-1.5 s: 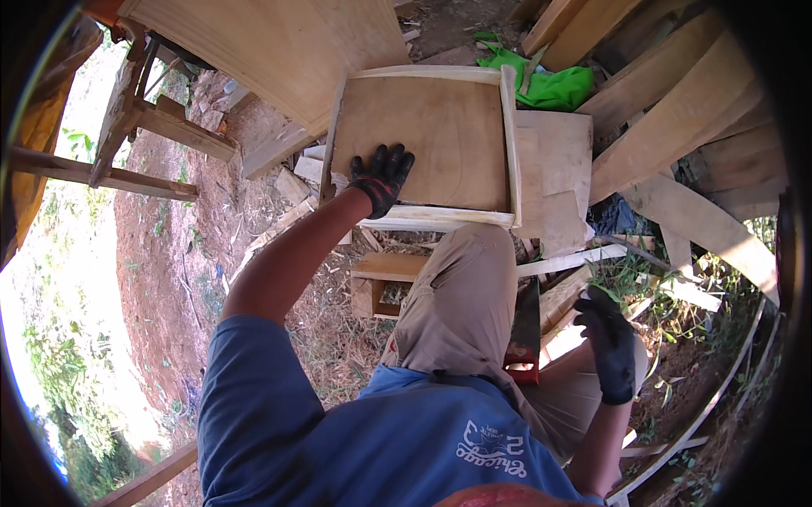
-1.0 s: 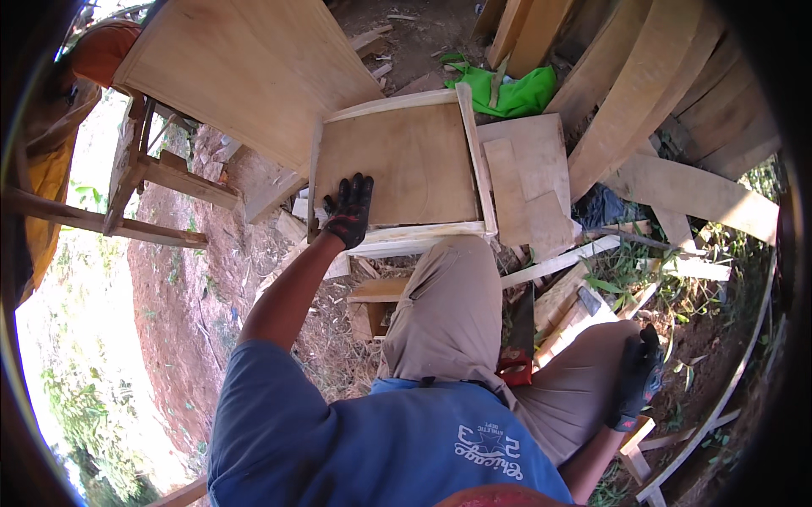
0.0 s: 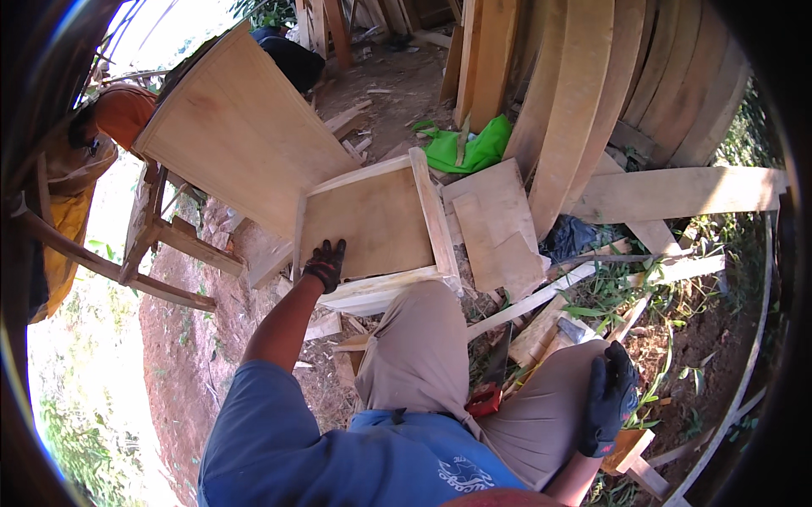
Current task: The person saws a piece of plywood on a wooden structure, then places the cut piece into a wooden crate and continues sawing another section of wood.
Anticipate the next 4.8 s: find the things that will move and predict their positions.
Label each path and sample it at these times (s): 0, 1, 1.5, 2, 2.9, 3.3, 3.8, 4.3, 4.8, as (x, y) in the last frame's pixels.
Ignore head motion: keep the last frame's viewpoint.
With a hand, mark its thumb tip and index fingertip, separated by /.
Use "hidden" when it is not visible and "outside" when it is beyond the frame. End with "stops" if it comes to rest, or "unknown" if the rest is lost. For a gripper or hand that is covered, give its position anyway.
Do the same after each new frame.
thin rectangular plywood sheet: (367, 227) (335, 181) (366, 237) (384, 238) (393, 251) (393, 259) stops
left hand: (335, 272)/(341, 240) (275, 233)/(278, 217) (312, 272)/(318, 258) (348, 260)/(355, 247) (373, 280)/(391, 261) (376, 298)/(393, 269) (379, 307)/(397, 276) (386, 298)/(404, 269) (388, 298)/(405, 268)
right hand: (602, 364)/(615, 349) (614, 363)/(624, 350) (614, 363)/(626, 350) (614, 363)/(626, 349) (619, 364)/(635, 351) (461, 276)/(483, 250) (439, 237)/(450, 226) stops

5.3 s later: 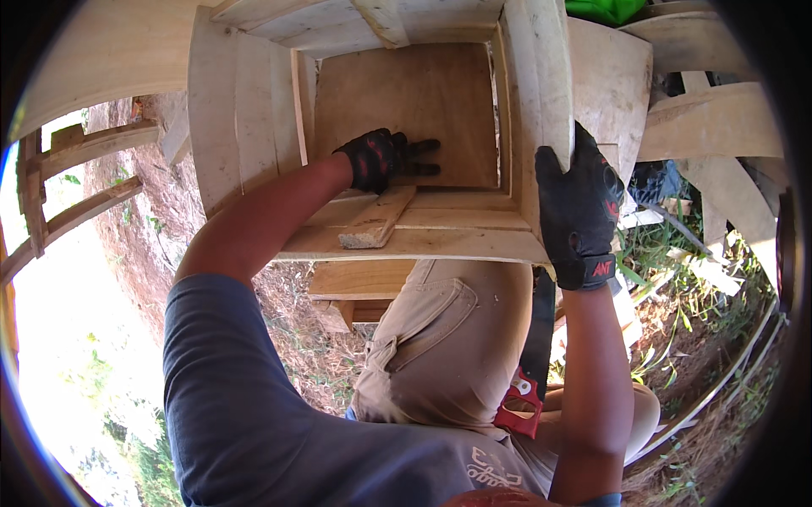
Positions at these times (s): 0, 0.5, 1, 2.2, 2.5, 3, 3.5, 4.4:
left hand: (387, 177)/(437, 165) (391, 177)/(438, 176) (396, 176)/(434, 175) (376, 186)/(402, 127) stops
right hand: (553, 149)/(568, 123) (551, 150)/(565, 123) (545, 148)/(563, 125) (553, 152)/(567, 125) (561, 152)/(579, 129) (560, 153)/(583, 131) (560, 154)/(577, 134) (555, 153)/(574, 130)

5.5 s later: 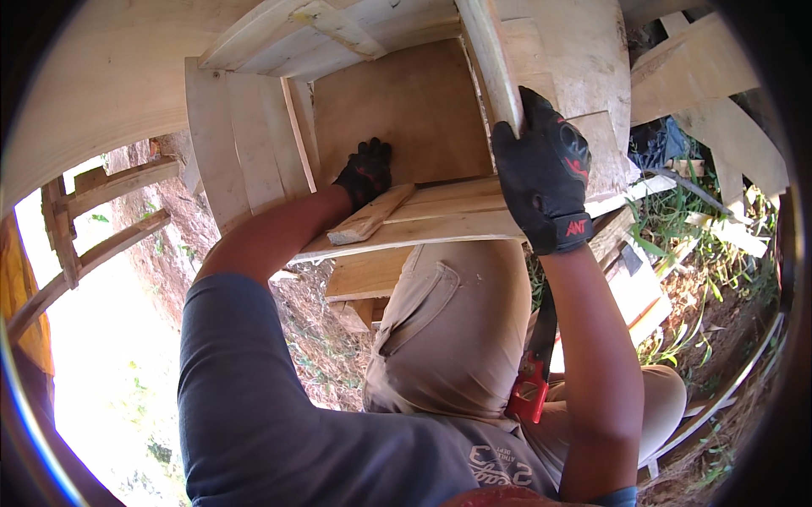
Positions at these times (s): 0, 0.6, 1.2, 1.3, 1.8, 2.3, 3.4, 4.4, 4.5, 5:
thin rectangular plywood sheet: (401, 117) (397, 108) (394, 118) (400, 117) (411, 238) (775, 263) (527, 135) (533, 101) (528, 100) (521, 95)
hand saw with red handle: (542, 336) (542, 336) (542, 336) (542, 336) (536, 275) (614, 257) (567, 317) (607, 325) (615, 328) (498, 302)
left hand: (383, 169)/(382, 149) (354, 166)/(358, 134) (288, 153)/(302, 123) (277, 167)/(290, 129) (236, 354)/(228, 308) (377, 427)/(380, 425) (498, 244)/(492, 201) (504, 219)/(499, 156) (497, 215)/(492, 149) (486, 202)/(486, 143)
right hand: (508, 123)/(520, 99) (507, 125)/(514, 111) (484, 116)/(509, 108) (543, 163)/(555, 145) (562, 244)/(573, 242) (605, 241)/(608, 232) (589, 300)/(543, 310) (539, 425)/(598, 357) (553, 417)/(591, 351) (515, 364)/(535, 318)

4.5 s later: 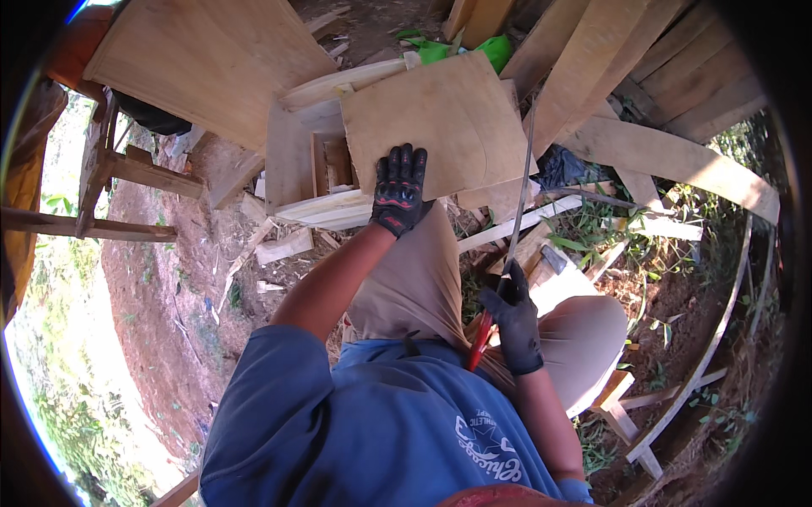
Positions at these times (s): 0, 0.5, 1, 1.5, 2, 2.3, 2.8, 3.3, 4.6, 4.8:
thin rectangular plywood sheet: (438, 128) (436, 128) (441, 126) (440, 127) (440, 127) (448, 117) (454, 92) (445, 99) stops
hand saw with red handle: (514, 241) (432, 243) (408, 257) (426, 226) (406, 267) (422, 253) (483, 140) (451, 135) (445, 131) (442, 129)
left hand: (430, 198)/(420, 151) (424, 192)/(419, 151) (426, 196)/(419, 151) (423, 194)/(419, 150) (420, 197)/(419, 151) (429, 187)/(427, 143) (447, 160)/(436, 116) (443, 160)/(435, 114) (438, 155)/(429, 112) (437, 156)/(427, 113)
right hand: (479, 292)/(504, 264) (445, 270)/(458, 252) (433, 316)/(469, 274) (451, 290)/(476, 265) (433, 350)/(452, 317) (457, 326)/(469, 298) (494, 205)/(502, 192) (465, 188)/(475, 176) (459, 188)/(470, 175) (459, 191)/(468, 179)

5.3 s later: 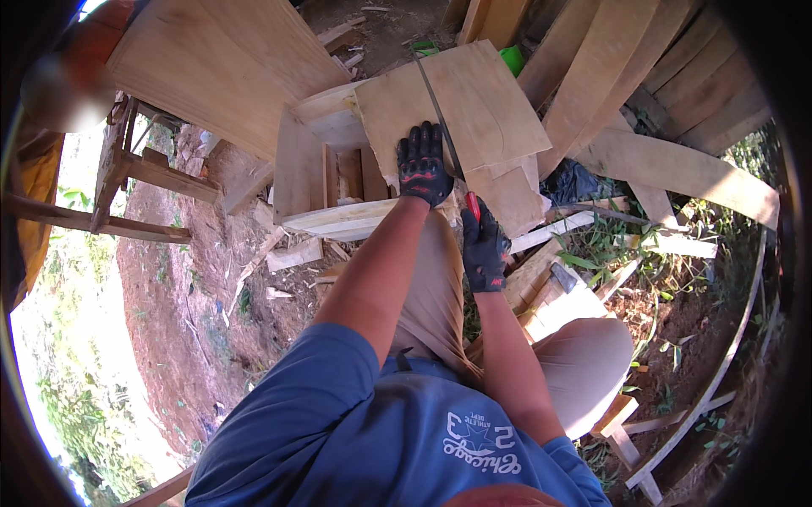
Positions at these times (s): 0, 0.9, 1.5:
hand saw with red handle: (452, 152) (478, 209) (491, 139)
right hand: (466, 213)/(475, 201) (493, 271)/(499, 263) (505, 194)/(510, 189)

